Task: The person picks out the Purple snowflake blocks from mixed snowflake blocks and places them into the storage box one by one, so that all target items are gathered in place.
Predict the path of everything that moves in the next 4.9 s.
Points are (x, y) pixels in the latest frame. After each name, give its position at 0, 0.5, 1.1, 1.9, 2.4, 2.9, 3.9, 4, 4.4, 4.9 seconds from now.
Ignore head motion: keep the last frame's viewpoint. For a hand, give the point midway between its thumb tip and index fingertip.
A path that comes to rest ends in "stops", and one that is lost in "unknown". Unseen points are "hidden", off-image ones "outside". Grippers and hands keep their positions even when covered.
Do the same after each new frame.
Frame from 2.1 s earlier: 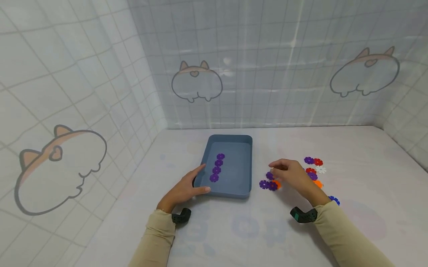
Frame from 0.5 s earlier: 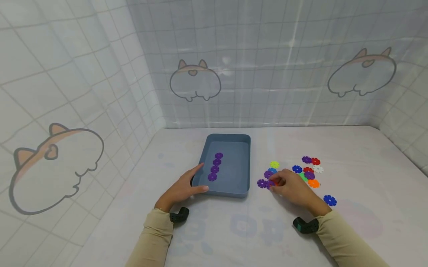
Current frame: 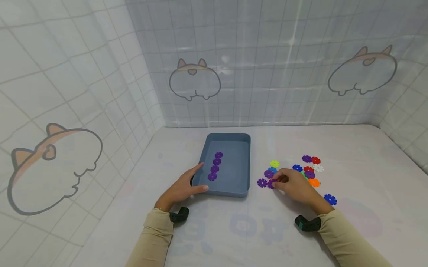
purple snowflake block: (272, 183) (272, 181) (275, 178) (276, 176) (274, 171) (267, 165) (242, 151) (240, 150) (231, 146) (227, 147)
right hand: (268, 184) (270, 182) (270, 177) (272, 174) (269, 171) (260, 165) (237, 151) (235, 150) (226, 146) (222, 146)

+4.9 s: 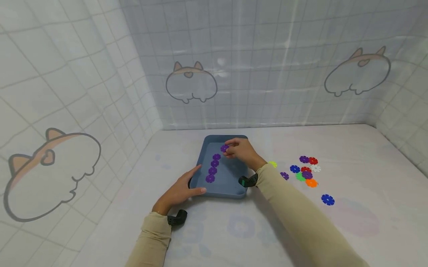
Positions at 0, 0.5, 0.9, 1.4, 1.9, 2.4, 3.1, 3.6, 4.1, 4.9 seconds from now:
right hand: (219, 148) (218, 148) (218, 147) (217, 149) (217, 150) (216, 149) (215, 149) (215, 150) (214, 147) (236, 148)

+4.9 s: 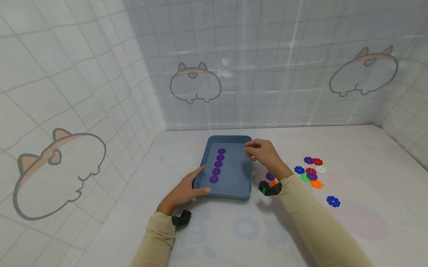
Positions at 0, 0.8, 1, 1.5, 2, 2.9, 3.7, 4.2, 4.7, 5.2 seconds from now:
right hand: (239, 148) (265, 158) (270, 162) (283, 168) (283, 173) (281, 179) (281, 179) (281, 179) (280, 176) (277, 173)

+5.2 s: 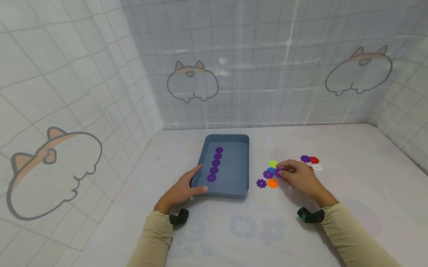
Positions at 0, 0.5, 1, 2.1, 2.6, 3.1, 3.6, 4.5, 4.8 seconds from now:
purple snowflake block: (278, 173) (273, 172) (266, 167) (246, 164) (238, 164) (230, 165) (225, 169) (224, 177) (224, 177)
right hand: (274, 171) (269, 170) (262, 167) (240, 164) (233, 163) (224, 164) (219, 169) (217, 177) (217, 179)

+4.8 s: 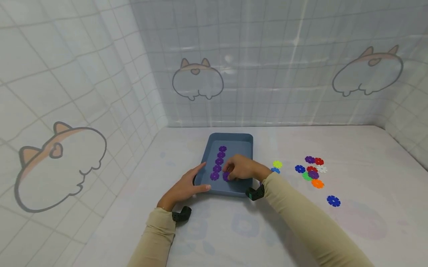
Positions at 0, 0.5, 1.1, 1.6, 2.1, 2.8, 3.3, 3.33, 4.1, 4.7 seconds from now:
right hand: (220, 178) (220, 178) (219, 177) (217, 178) (217, 179) (218, 178) (219, 177) (219, 177) (228, 161) (257, 167)

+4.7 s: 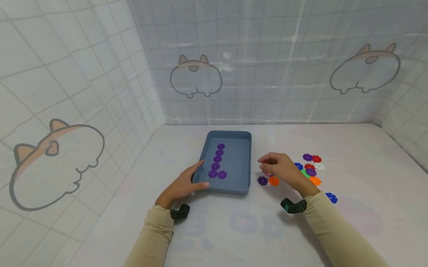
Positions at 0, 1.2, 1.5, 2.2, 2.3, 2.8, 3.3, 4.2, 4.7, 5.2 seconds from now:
purple snowflake block: (263, 180) (262, 180) (262, 180) (262, 180) (263, 180) (262, 178) (264, 172) (266, 170) (267, 167) (268, 165)
right hand: (255, 165) (257, 180) (257, 182) (258, 182) (258, 181) (260, 177) (261, 171) (261, 167) stops

